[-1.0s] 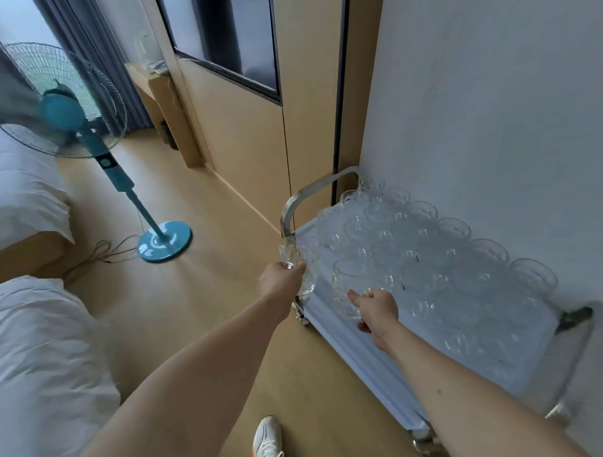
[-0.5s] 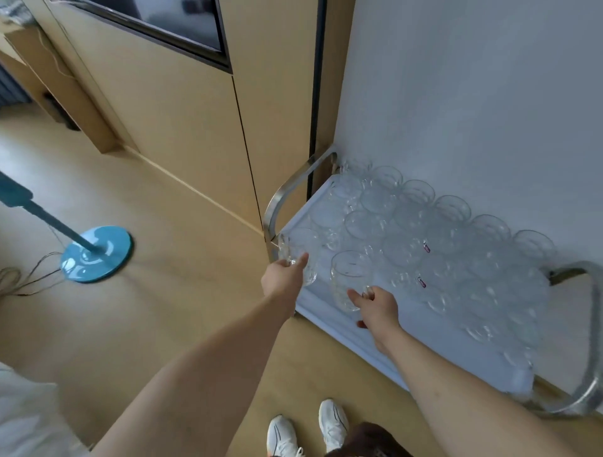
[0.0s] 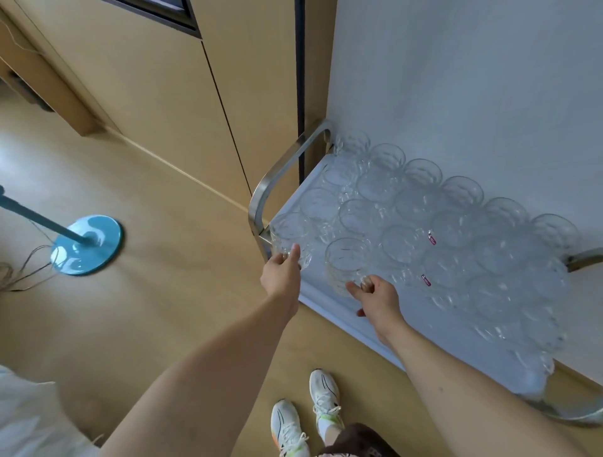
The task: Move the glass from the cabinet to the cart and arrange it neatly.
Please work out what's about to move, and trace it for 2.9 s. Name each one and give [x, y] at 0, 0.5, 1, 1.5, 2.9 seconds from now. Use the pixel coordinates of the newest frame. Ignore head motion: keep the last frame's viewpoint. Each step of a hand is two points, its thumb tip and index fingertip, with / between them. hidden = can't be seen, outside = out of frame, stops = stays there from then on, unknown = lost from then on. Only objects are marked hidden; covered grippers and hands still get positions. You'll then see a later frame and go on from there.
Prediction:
clear glass mug: [292, 239] [299, 236] [303, 234] stops
clear glass mug: [349, 264] [353, 258] [348, 255] [346, 254] [343, 249]
left hand: [293, 246]/[296, 266] [305, 251]/[315, 260] [312, 254]/[321, 258] [321, 250]/[290, 244] [312, 251]/[288, 212]
right hand: [349, 285]/[372, 293] [353, 281]/[369, 289] [345, 278]/[360, 283] [341, 276]/[364, 264] [322, 264]/[365, 247]

